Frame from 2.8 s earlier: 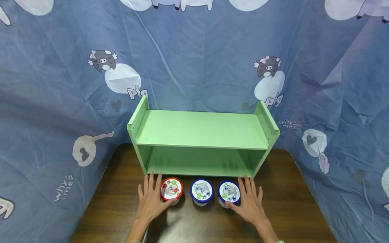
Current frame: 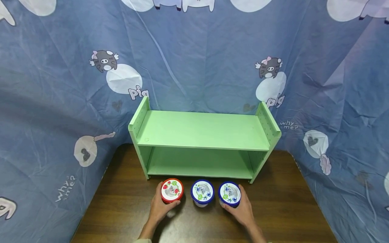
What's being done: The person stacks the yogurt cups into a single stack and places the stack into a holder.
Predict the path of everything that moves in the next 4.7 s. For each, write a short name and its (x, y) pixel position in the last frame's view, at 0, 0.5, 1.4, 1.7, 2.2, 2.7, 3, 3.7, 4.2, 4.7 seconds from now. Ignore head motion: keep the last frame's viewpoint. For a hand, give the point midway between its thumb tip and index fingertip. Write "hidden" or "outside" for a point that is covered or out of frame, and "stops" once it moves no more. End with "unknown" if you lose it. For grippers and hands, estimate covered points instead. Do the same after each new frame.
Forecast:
blue-lidded yogurt cup: (230, 195) (230, 195) (230, 189) (229, 186) (226, 182) (222, 179) (217, 179) (210, 181) (207, 183) (206, 183)
right hand: (228, 191) (228, 191) (228, 185) (228, 182) (225, 178) (221, 175) (217, 175) (210, 176) (207, 178) (206, 179)

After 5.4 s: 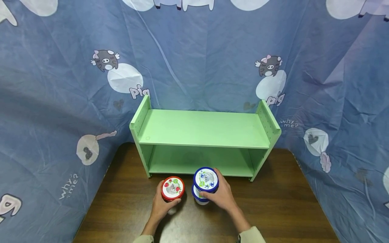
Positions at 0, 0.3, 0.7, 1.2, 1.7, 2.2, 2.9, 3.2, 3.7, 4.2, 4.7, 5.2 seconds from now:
red-lidded yogurt cup: (173, 190) (173, 190) (173, 190) (172, 187) (171, 184) (171, 182) (171, 178) (172, 176) (174, 173) (177, 169) (182, 166) (189, 165)
left hand: (171, 186) (171, 186) (171, 186) (170, 183) (169, 181) (170, 178) (171, 174) (171, 173) (172, 170) (175, 165) (180, 163) (186, 162)

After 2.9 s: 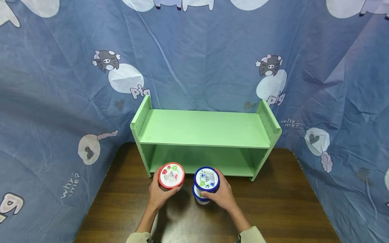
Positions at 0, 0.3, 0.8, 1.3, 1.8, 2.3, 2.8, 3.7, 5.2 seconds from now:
red-lidded yogurt cup: (171, 178) (172, 176) (174, 173) (177, 169) (183, 165) (189, 165) (197, 165) (205, 168) (207, 170)
left hand: (171, 174) (171, 173) (172, 169) (175, 165) (181, 162) (187, 161) (195, 162) (202, 164) (204, 165)

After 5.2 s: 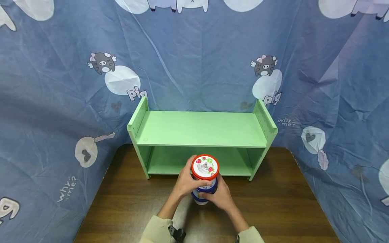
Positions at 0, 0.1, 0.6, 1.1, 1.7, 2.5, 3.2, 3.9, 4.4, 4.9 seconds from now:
left hand: (201, 165) (201, 165) (198, 166) (196, 170) (195, 175) (194, 180) (194, 183) (194, 185) (196, 186) (197, 187)
right hand: (204, 177) (204, 177) (208, 179) (217, 177) (231, 170) (247, 162) (255, 157) (261, 150) (262, 144) (261, 142)

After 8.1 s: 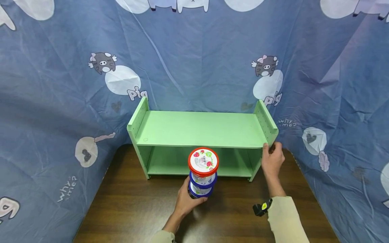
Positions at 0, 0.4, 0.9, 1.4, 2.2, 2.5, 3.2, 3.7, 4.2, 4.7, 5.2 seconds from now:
red-lidded yogurt cup: (203, 165) (206, 159) (207, 153) (208, 145) (207, 129) (208, 124) (209, 111) (210, 99) (209, 91) (208, 87) (208, 86)
blue-lidded yogurt cup: (202, 185) (205, 181) (206, 177) (206, 170) (207, 155) (208, 150) (208, 138) (209, 127) (208, 120) (207, 115) (207, 112)
blue-lidded yogurt cup: (201, 196) (203, 192) (204, 189) (204, 183) (205, 171) (205, 167) (206, 157) (207, 148) (206, 139) (205, 134) (205, 131)
left hand: (198, 183) (200, 179) (201, 176) (200, 170) (201, 160) (202, 156) (204, 147) (205, 138) (203, 131) (202, 125) (203, 124)

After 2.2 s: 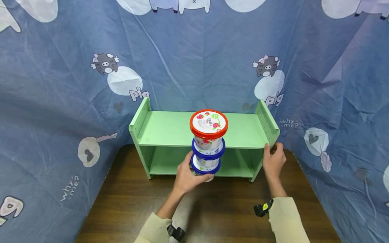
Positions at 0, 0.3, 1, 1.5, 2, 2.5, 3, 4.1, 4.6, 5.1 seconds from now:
red-lidded yogurt cup: (208, 130) (209, 124) (210, 112) (211, 100) (210, 92) (210, 87) (209, 86) (212, 86) stops
blue-lidded yogurt cup: (208, 155) (209, 150) (209, 139) (210, 127) (209, 120) (208, 116) (208, 113) stops
blue-lidded yogurt cup: (206, 171) (207, 168) (207, 158) (208, 148) (207, 139) (206, 134) (207, 131) stops
left hand: (203, 160) (203, 156) (205, 147) (206, 139) (205, 131) (204, 126) (204, 124) (206, 124) (201, 123) (196, 125)

